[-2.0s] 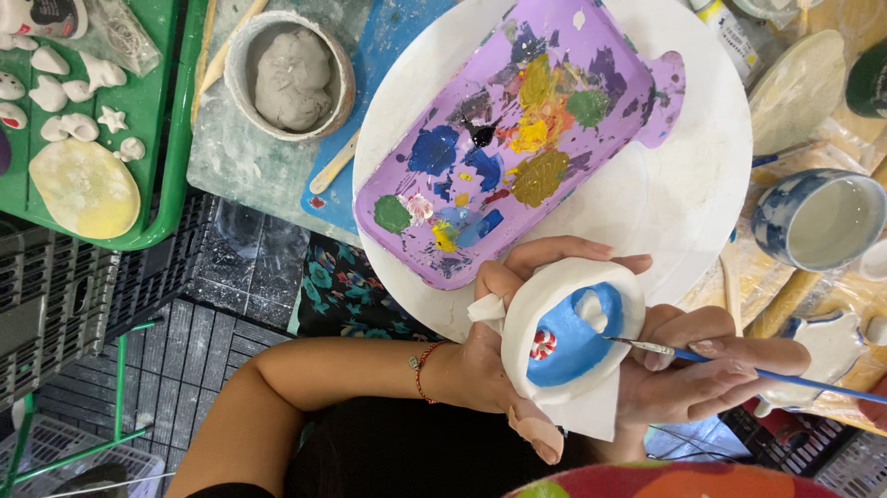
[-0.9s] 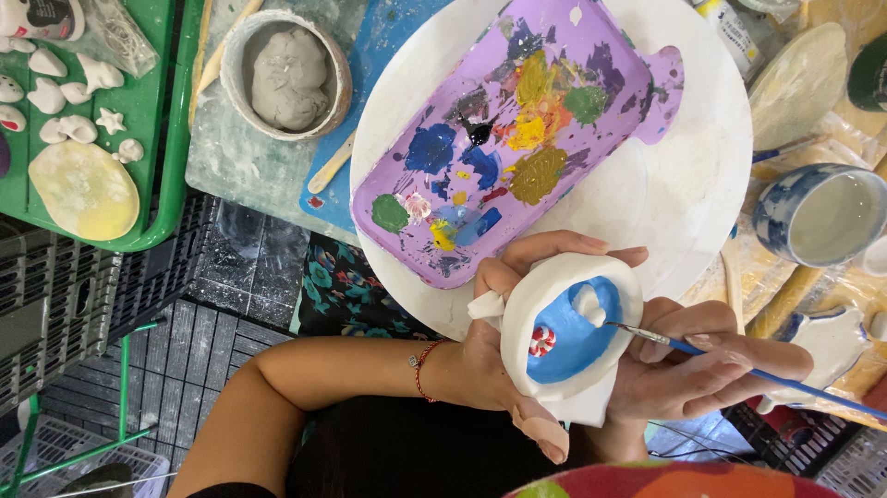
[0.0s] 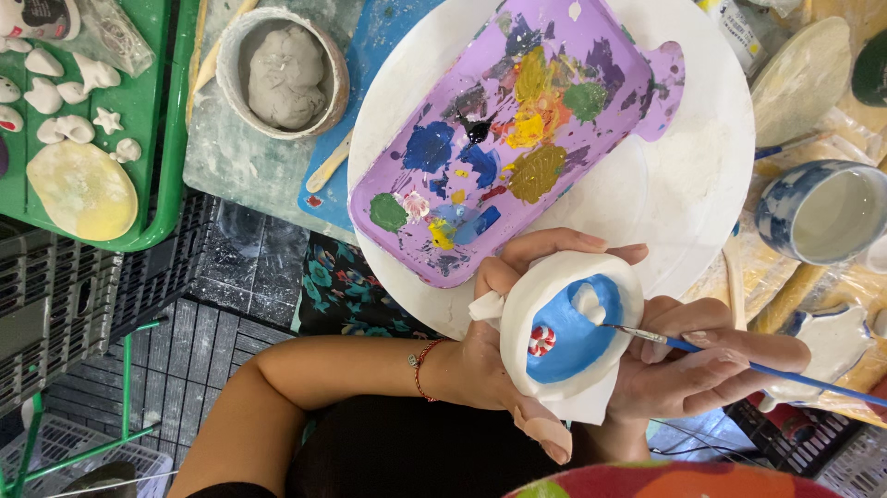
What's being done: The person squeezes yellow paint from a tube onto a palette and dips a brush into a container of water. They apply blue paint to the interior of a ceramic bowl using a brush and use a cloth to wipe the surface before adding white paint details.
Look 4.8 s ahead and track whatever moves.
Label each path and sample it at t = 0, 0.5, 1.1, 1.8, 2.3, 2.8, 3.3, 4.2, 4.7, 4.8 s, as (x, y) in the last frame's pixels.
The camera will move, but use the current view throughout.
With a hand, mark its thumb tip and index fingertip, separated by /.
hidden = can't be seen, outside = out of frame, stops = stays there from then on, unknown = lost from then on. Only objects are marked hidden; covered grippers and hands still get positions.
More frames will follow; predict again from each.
thin blue paintbrush: (746, 364) (745, 368) (747, 369) (742, 385) (744, 385) (739, 385) (742, 387) stops
left hand: (559, 459)/(548, 268) (562, 465)/(547, 289) (560, 466)/(549, 282) (568, 466)/(548, 280) (570, 466)/(550, 285) (566, 465)/(550, 287) (572, 465)/(554, 279) (564, 459)/(549, 290) stops
right hand: (731, 367)/(771, 345) (763, 382)/(718, 342) (763, 379)/(760, 348) (667, 311)/(732, 381) (650, 314)/(739, 375) (657, 323)/(741, 377) (680, 343)/(747, 386) (655, 320)/(743, 375) (668, 341)/(751, 375) (672, 345)/(751, 380)

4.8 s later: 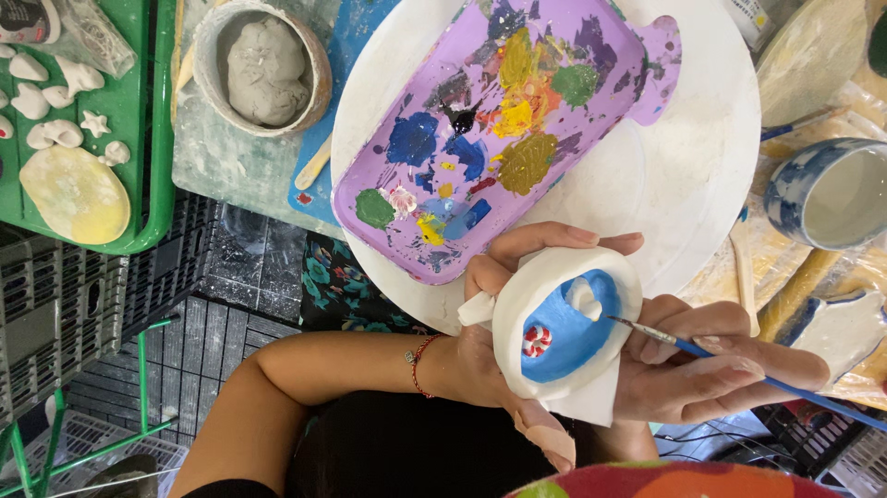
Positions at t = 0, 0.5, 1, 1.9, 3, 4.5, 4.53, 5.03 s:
thin blue paintbrush: (748, 373) (739, 382) (737, 374) (746, 373) (660, 392) (690, 398) stops
left hand: (561, 460)/(539, 285) (562, 464)/(539, 280) (564, 466)/(537, 280) (562, 465)/(535, 280) (574, 450)/(533, 281) (579, 456)/(537, 285) (578, 455)/(536, 286) (573, 449)/(533, 284)
right hand: (670, 334)/(752, 367) (664, 309)/(738, 370) (718, 384)/(763, 355) (737, 366)/(726, 331) (674, 413)/(686, 388) (693, 411)/(680, 369) (692, 402)/(677, 360) (667, 365)/(658, 334)

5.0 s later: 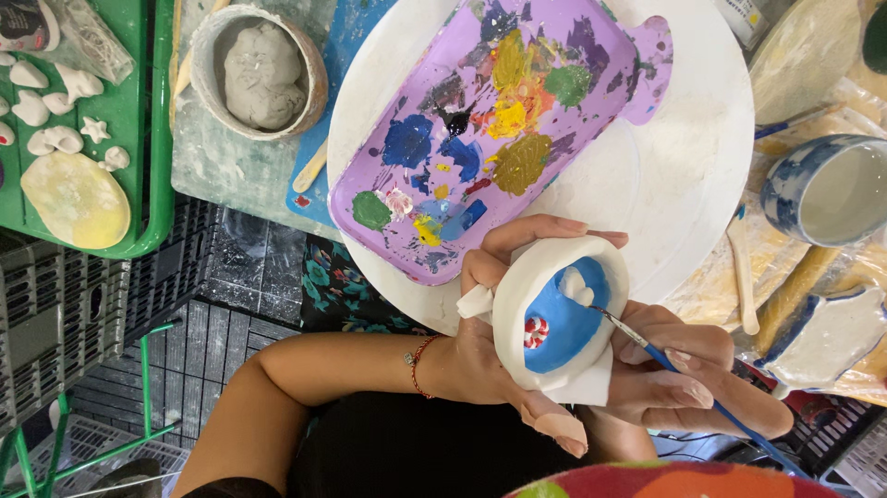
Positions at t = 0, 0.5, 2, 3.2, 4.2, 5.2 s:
white clay bowl with blue interior: (560, 314) (562, 313) (558, 333) (577, 333) (564, 337) (578, 347)
thin blue paintbrush: (699, 393) (721, 390) (680, 155) (754, 428) (741, 430) (717, 416)
white tissue cloth: (586, 390) (597, 394) (500, 291) (504, 270) (527, 424) (561, 444)
left hand: (571, 446)/(528, 281) (569, 448)/(533, 278) (527, 354)/(544, 294) (525, 427)/(556, 266) (522, 383)/(536, 259) (543, 375)/(544, 267)
right hand: (669, 361)/(660, 329) (713, 328)/(710, 295) (594, 144)/(613, 135) (745, 412)/(734, 394) (732, 420)/(727, 383) (773, 460)/(771, 400)

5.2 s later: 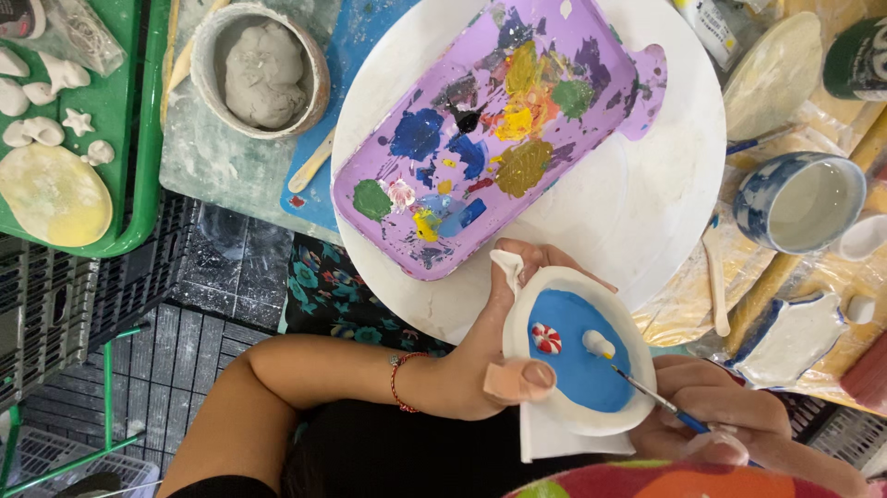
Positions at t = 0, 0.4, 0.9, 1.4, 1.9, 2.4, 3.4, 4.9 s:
white clay bowl with blue interior: (579, 350) (579, 352) (578, 351) (579, 353) (577, 368) (577, 368) (585, 373) (582, 382)
thin blue paintbrush: (696, 426) (694, 426) (690, 424) (692, 432) (666, 434) (665, 433) (740, 427) (736, 430)
white tissue cloth: (561, 443) (559, 442) (554, 440) (555, 442) (483, 307) (482, 310) (492, 339) (484, 365)
left hand: (549, 374)/(546, 275) (561, 391)/(542, 279) (560, 388)/(537, 285) (563, 399)/(536, 285) (584, 473)/(523, 300) (585, 472)/(527, 307) (591, 471)/(531, 316) (578, 476)/(533, 335)
right hand: (746, 467)/(745, 411) (749, 460)/(849, 465) (743, 453)/(851, 469) (673, 419)/(691, 420) (630, 423)/(669, 425) (630, 414)/(660, 410) (774, 431)/(780, 402) (762, 435)/(767, 391)

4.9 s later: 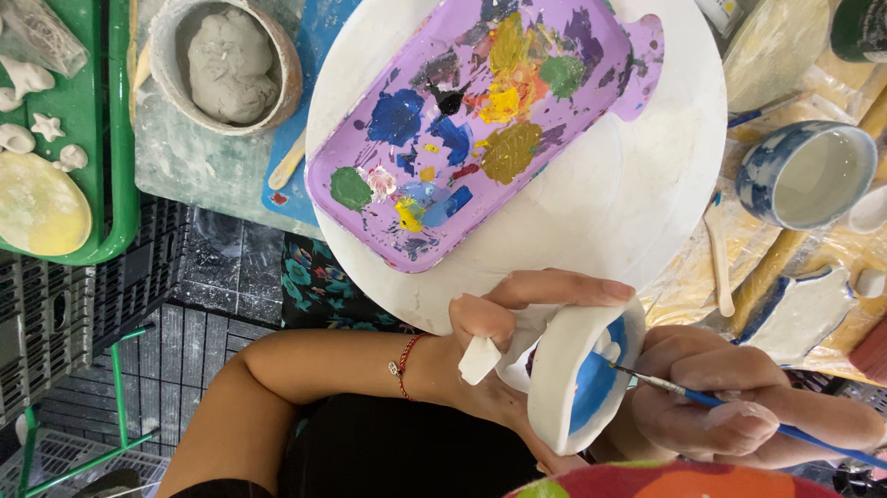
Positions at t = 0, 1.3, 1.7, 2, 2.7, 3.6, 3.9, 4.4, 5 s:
thin blue paintbrush: (746, 414) (670, 432) (663, 431) (662, 430) (671, 427) (663, 428) (679, 425) stops
right hand: (773, 419)/(778, 372) (603, 399)/(680, 401) (607, 403)/(677, 403) (601, 398)/(673, 401) (626, 417)/(678, 399) (612, 412)/(670, 399) (698, 438)/(689, 397) (691, 434)/(678, 396) (709, 446)/(681, 411)

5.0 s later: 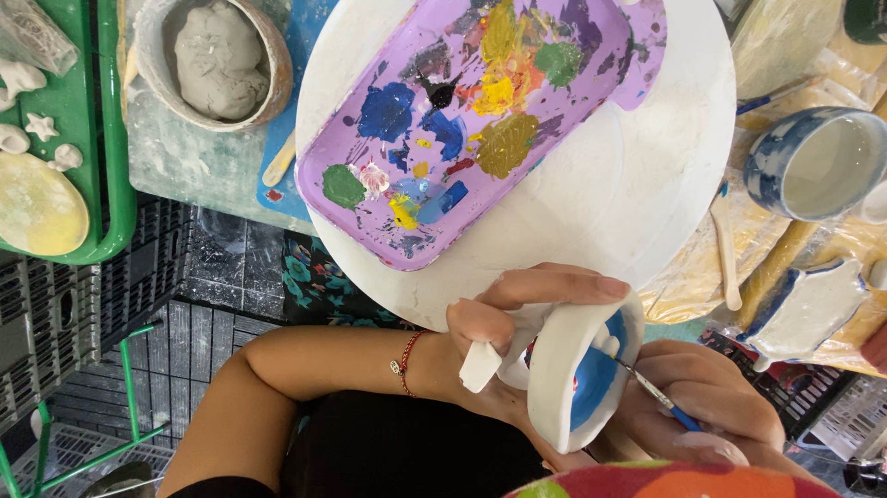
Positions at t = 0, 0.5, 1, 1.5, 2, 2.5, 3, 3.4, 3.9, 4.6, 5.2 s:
white clay bowl with blue interior: (582, 371) (581, 370) (575, 329) (559, 321) (558, 324) (559, 324) (558, 327) (559, 326) (560, 326) (564, 321) (564, 343)
thin blue paintbrush: (681, 415) (683, 413) (758, 425) (633, 414) (618, 412) (620, 410) (621, 411) (623, 412) (628, 415) (755, 399) (697, 420)
white tissue cloth: (480, 365) (477, 366) (508, 415) (494, 395) (488, 392) (488, 394) (486, 397) (486, 398) (488, 398) (528, 416) (540, 446)
left hand: (575, 470)/(520, 332) (576, 469)/(515, 335) (549, 445)/(540, 259) (513, 406)/(508, 268) (508, 402)/(510, 271) (505, 402)/(512, 273) (501, 402)/(512, 273) (499, 401)/(514, 272) (496, 403)/(519, 266) (517, 399)/(557, 240) (553, 452)/(569, 255)
right hand: (715, 437)/(687, 401) (728, 422)/(706, 382) (738, 400)/(815, 415) (620, 417)/(637, 397) (570, 382)/(623, 392) (588, 388)/(629, 388) (571, 379)/(642, 390) (563, 383)/(640, 391) (605, 387)/(645, 402) (778, 402)/(798, 358) (751, 451)/(699, 392)

